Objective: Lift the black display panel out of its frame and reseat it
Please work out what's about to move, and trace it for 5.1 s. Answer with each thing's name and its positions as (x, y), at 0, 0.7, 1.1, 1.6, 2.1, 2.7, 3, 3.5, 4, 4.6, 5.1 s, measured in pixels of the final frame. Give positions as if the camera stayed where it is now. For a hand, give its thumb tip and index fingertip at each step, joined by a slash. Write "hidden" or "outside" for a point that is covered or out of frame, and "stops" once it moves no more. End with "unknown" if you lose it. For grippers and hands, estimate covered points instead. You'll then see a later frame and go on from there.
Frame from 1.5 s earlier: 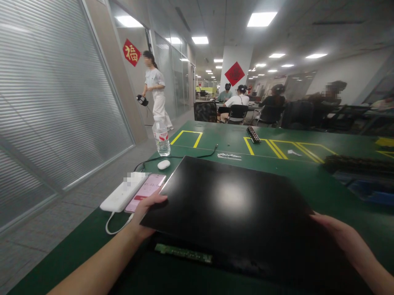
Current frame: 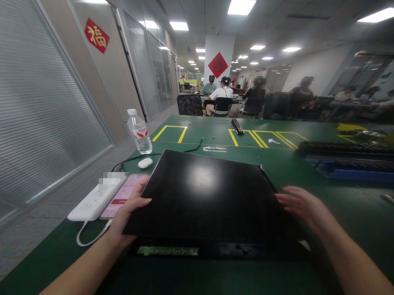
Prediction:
black display panel: (208, 197) (211, 198) (212, 199) (215, 200) (215, 200) (215, 200) (215, 199) (214, 199) (215, 200) (215, 201) (218, 203)
left hand: (153, 196)/(155, 177) (158, 197)/(158, 179) (160, 198)/(160, 180) (161, 201)/(161, 181) (162, 200)/(162, 181) (164, 200)/(162, 182) (164, 194)/(163, 180) (163, 193)/(162, 180) (164, 194)/(163, 182) (162, 193)/(164, 184) (161, 196)/(164, 196)
right hand: (286, 190)/(284, 189) (285, 191)/(286, 192) (285, 191)/(285, 194) (281, 195)/(281, 199) stops

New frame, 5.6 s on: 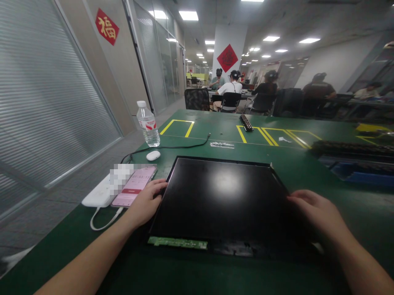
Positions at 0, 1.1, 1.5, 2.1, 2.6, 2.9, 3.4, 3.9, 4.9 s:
left hand: (165, 197)/(173, 190) (172, 186)/(170, 172) (172, 189)/(171, 175) (172, 189)/(170, 176) (173, 187)/(171, 174) (173, 186)/(171, 174) (169, 192)/(173, 182) (168, 195)/(173, 184) (171, 204)/(174, 184)

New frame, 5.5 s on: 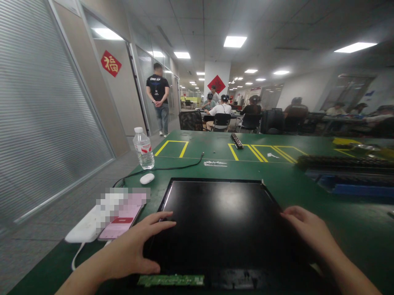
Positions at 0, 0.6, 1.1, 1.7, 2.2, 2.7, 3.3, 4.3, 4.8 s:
left hand: (151, 270)/(176, 225) (150, 268)/(179, 229) (155, 260)/(176, 225) (157, 227)/(165, 216) (155, 227)/(165, 215) (155, 223)/(166, 214) (157, 219)/(167, 207) (160, 214)/(160, 200) (168, 215)/(161, 196)
right hand: (284, 212)/(284, 217) (283, 212)/(284, 217) (284, 212)/(283, 216) (287, 223)/(278, 216) (291, 224)/(279, 214) (290, 223)/(279, 214) (286, 217)/(277, 210) stops

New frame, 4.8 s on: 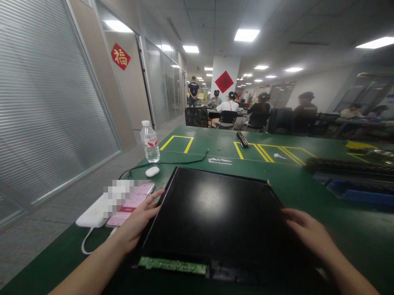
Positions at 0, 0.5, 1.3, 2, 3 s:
black display panel: (220, 215) (220, 216) (220, 214) (221, 210) (232, 211)
left hand: (172, 207)/(165, 189) (171, 209)/(172, 197) (172, 212)/(172, 193) (170, 209)/(170, 186) (158, 201)/(162, 182)
right hand: (289, 220)/(281, 212) (289, 220)/(281, 211) (289, 219)/(281, 211) (288, 215)/(284, 205) (305, 218)/(306, 210)

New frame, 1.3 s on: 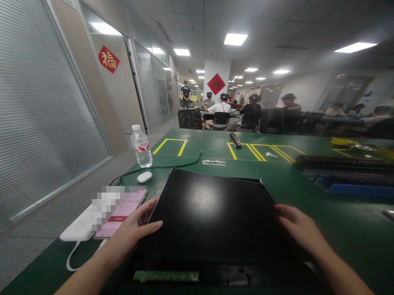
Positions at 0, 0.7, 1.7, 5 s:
black display panel: (214, 216) (215, 212) (225, 212) hidden
left hand: (164, 218)/(164, 198) (161, 215)/(162, 192) (149, 208)/(153, 187) (165, 236)/(178, 221)
right hand: (281, 216)/(274, 208) (279, 212)/(276, 203) (294, 214)/(296, 205) unknown

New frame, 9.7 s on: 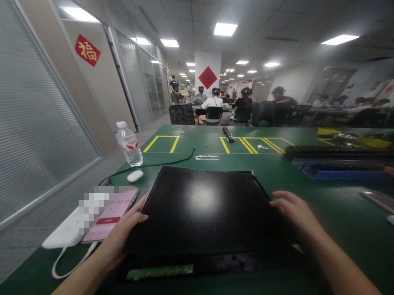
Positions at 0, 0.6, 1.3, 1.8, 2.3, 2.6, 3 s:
left hand: (150, 210)/(155, 192) (154, 213)/(158, 196) (155, 214)/(153, 196) (155, 209)/(154, 195) (153, 207)/(153, 194) (154, 214)/(152, 202) (158, 216)/(155, 208)
right hand: (275, 200)/(272, 195) (272, 202)/(268, 201) (272, 201)/(268, 203) (271, 201)/(268, 200) stops

